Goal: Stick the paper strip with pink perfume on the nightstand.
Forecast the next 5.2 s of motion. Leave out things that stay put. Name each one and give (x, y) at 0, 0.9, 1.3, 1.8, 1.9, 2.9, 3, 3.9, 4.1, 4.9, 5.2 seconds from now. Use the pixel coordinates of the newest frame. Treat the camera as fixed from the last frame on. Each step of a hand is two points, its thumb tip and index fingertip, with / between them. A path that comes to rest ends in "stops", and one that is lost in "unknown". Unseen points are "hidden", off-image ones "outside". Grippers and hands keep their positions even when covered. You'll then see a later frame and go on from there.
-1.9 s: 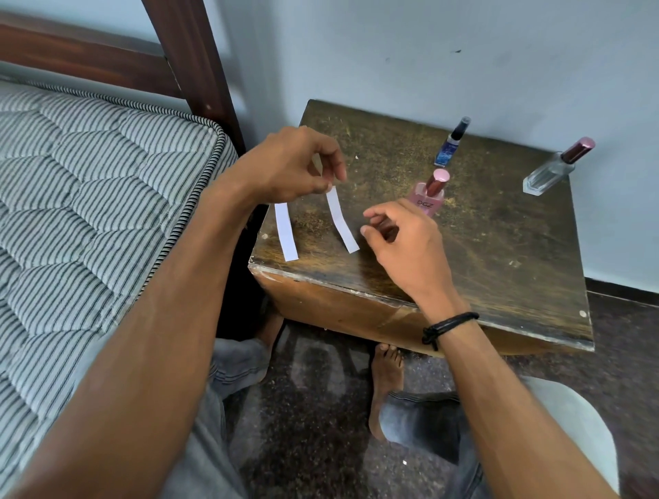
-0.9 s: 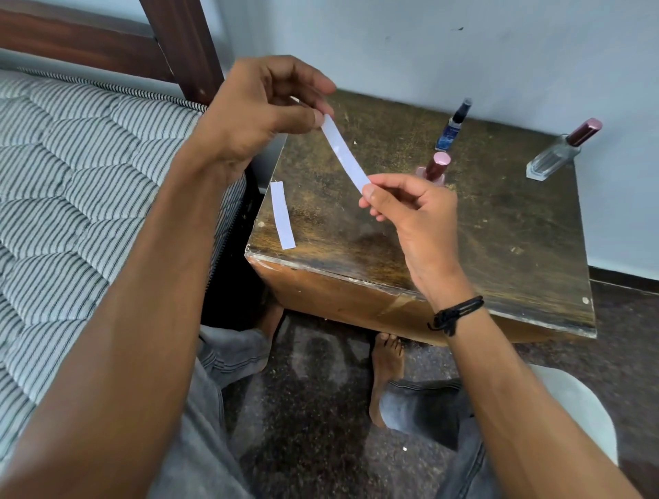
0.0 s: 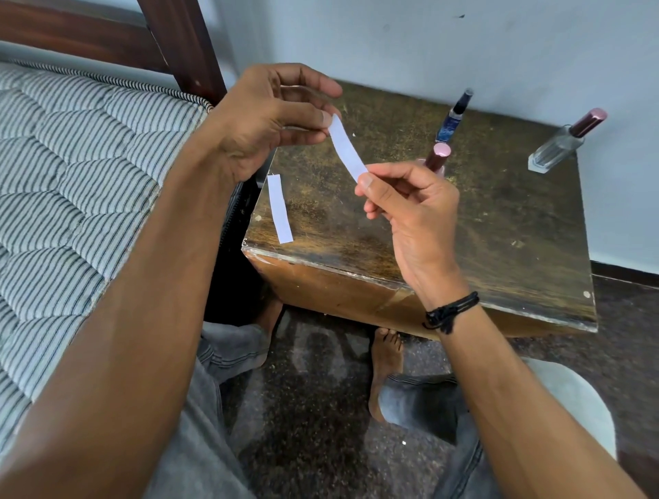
white paper strip: (347, 150) (343, 147) (330, 145) (326, 129) (325, 121) (326, 130) (325, 130) (325, 133) (325, 133) stops
left hand: (330, 125)/(335, 99) (323, 116)/(324, 93) (318, 108)/(330, 94) (322, 100)/(330, 90) (324, 95)/(332, 85) (326, 107)/(337, 103) (325, 107)/(336, 102) (325, 113)/(333, 105) (325, 114)/(333, 104) (331, 114)/(338, 104) (307, 77)/(309, 68)
right hand: (364, 183)/(367, 172) (363, 184)/(369, 173) (340, 179)/(344, 173) (324, 157)/(322, 145) (315, 150)/(313, 139) (316, 154)/(311, 151) (316, 153)/(311, 150) (322, 157)/(317, 153) (324, 155)/(320, 153) (330, 152)/(326, 148) (331, 149)/(324, 148)

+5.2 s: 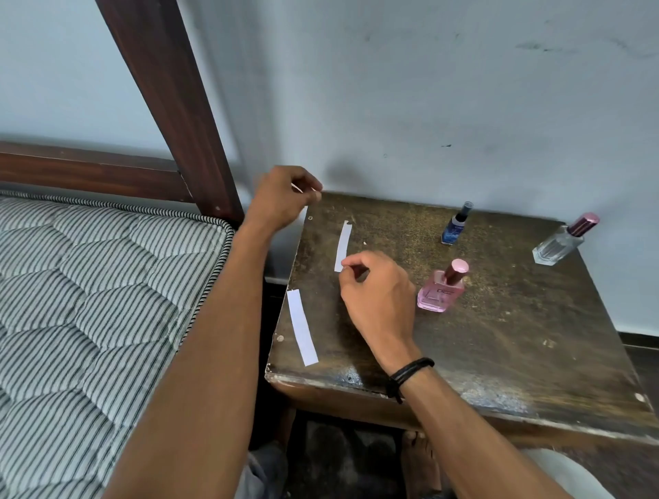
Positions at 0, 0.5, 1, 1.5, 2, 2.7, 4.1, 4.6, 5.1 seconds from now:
pink perfume bottle: (442, 288) (442, 288) (442, 288) (443, 288) (398, 242) (349, 205) stops
left hand: (319, 199)/(320, 192) (340, 257)/(340, 255) (418, 296)/(413, 279) (421, 305)/(421, 285) (381, 257)/(381, 238) (319, 234)/(335, 209) (305, 218)/(325, 208) (378, 275)/(406, 276) (380, 312)/(393, 307)
right hand: (349, 265)/(342, 263) (373, 311)/(368, 316) (425, 353)/(437, 363) (435, 309)/(440, 295) (387, 255)/(391, 246) (347, 217)/(349, 206) (383, 236)/(382, 221) (411, 293)/(405, 289) (401, 316)/(393, 310)

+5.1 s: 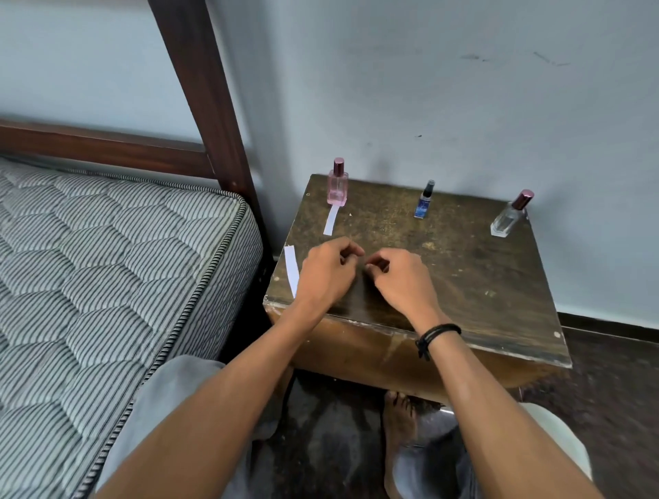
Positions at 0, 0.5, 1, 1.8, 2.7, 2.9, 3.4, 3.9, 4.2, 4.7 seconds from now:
stack of white paper strips: (291, 271) (291, 271) (286, 268) (315, 239) (284, 250) (283, 251) (283, 245) (292, 250) (287, 242) (296, 235)
white paper strip: hidden hidden hidden hidden (319, 223) (323, 226) (325, 237) (331, 241) (324, 233) (333, 228)
left hand: (352, 259)/(363, 256) (279, 234)/(284, 230) (280, 260)/(285, 248) (308, 231)/(312, 231) (307, 225)/(306, 221) (307, 226)/(306, 223) (307, 229)/(307, 226) (311, 234)/(312, 221) (302, 228)/(308, 225) (306, 226)/(309, 228)
right hand: (370, 265)/(366, 262) (296, 282)/(301, 263) (292, 282)/(293, 267) (329, 240)/(328, 231) (331, 233)/(332, 224) (341, 234)/(337, 225) (340, 239)/(339, 242) (324, 242)/(333, 248) (337, 236)/(334, 238) (351, 230)/(348, 232)

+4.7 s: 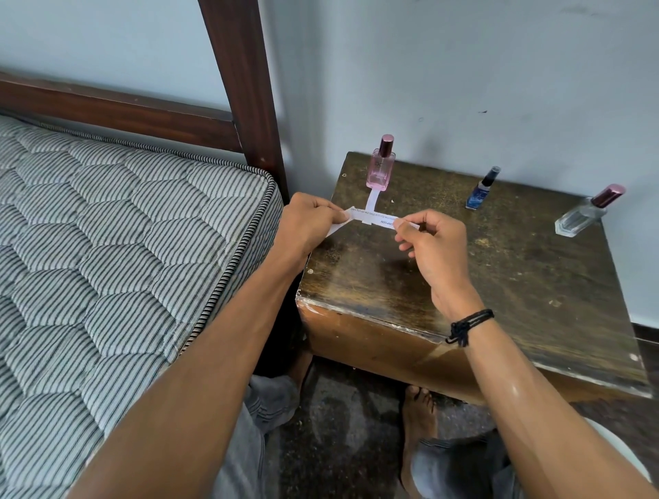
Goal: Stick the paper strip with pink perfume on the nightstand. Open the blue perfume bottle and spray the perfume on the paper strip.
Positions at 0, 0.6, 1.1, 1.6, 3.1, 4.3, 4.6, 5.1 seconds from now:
stack of white paper strips: (338, 225) (338, 225) (343, 244) (340, 262) (335, 241) stops
white paper strip: (379, 219) (415, 208) (439, 223) (431, 256) (438, 259) stops
small blue perfume bottle: (481, 190) (481, 190) (481, 190) (481, 190) (486, 185) (433, 210) (432, 210) (440, 210)
small clear bottle cap: (494, 171) (494, 171) (494, 171) (494, 171) (495, 171) (421, 198) stops
left hand: (347, 214)/(351, 217) (342, 220)/(344, 220) (338, 229)/(336, 217) (337, 245)/(329, 227) (418, 226)/(418, 222) (417, 194)/(419, 185) stops
right hand: (401, 222)/(397, 225) (439, 221)/(434, 217) (451, 219)/(445, 211) (466, 269)/(435, 260) (465, 193)/(482, 180) (424, 218)/(414, 203) (423, 218)/(417, 211) (433, 218)/(420, 213)

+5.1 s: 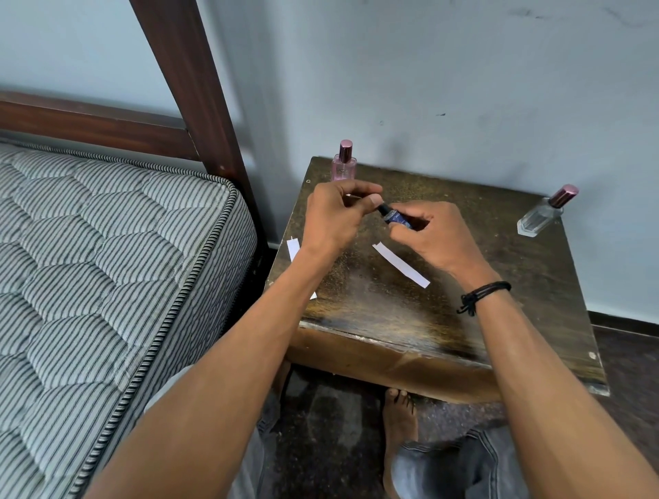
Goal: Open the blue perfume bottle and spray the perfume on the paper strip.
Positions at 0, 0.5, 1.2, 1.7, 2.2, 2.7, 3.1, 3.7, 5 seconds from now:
white paper strip: (401, 265) (401, 265) (401, 265) (401, 265) (401, 265) (405, 270) (404, 271) (397, 258) (387, 247)
small blue perfume bottle: (396, 218) (399, 219) (415, 218) (419, 225) (432, 240) (442, 254) (436, 258) (420, 260) (418, 267)
small clear bottle cap: (379, 205) (379, 205) hidden hidden hidden hidden hidden hidden (352, 243)
left hand: (376, 200)/(377, 192) (375, 202)/(377, 193) (355, 215)/(358, 208) (353, 247)/(361, 241) (383, 240)/(375, 234) (386, 248)/(384, 241) (386, 243)/(391, 237) (379, 232)/(382, 228) (372, 228)/(372, 223)
right hand: (392, 226)/(381, 220) (394, 227)/(386, 224) (412, 225)/(408, 201) (411, 231)/(409, 188) (419, 243)/(416, 205) (428, 257)/(424, 214) (422, 264)/(410, 235) (406, 259)/(398, 244) (406, 265)/(395, 250)

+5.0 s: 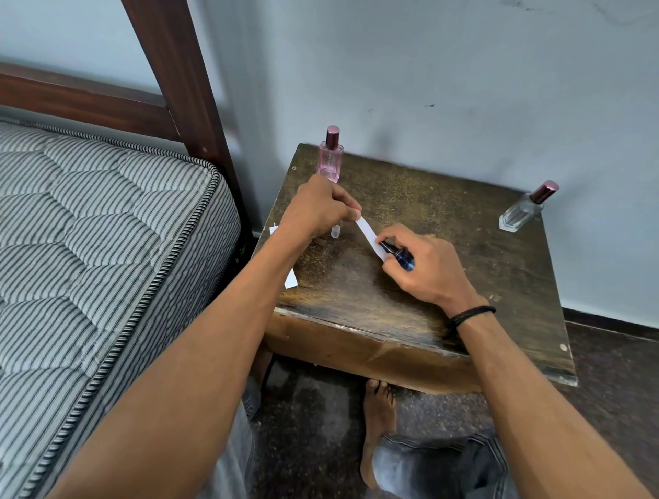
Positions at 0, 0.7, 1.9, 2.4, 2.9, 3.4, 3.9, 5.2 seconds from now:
small blue perfume bottle: (399, 256) (402, 253) (404, 250) (407, 248) (409, 252) (416, 245) (422, 229) (405, 224)
left hand: (356, 217)/(357, 212) (362, 219)/(364, 214) (367, 212)/(366, 207) (365, 211)/(364, 206) (363, 210)/(363, 205) (347, 207)/(348, 200) (352, 204)/(357, 201) (349, 206)/(352, 205)
right hand: (388, 255)/(379, 240) (388, 251)/(383, 238) (392, 248)/(390, 228) (396, 244)/(394, 223) (397, 247)/(395, 230) (403, 241)/(403, 218) (406, 225)/(410, 201) (393, 237)/(404, 199)

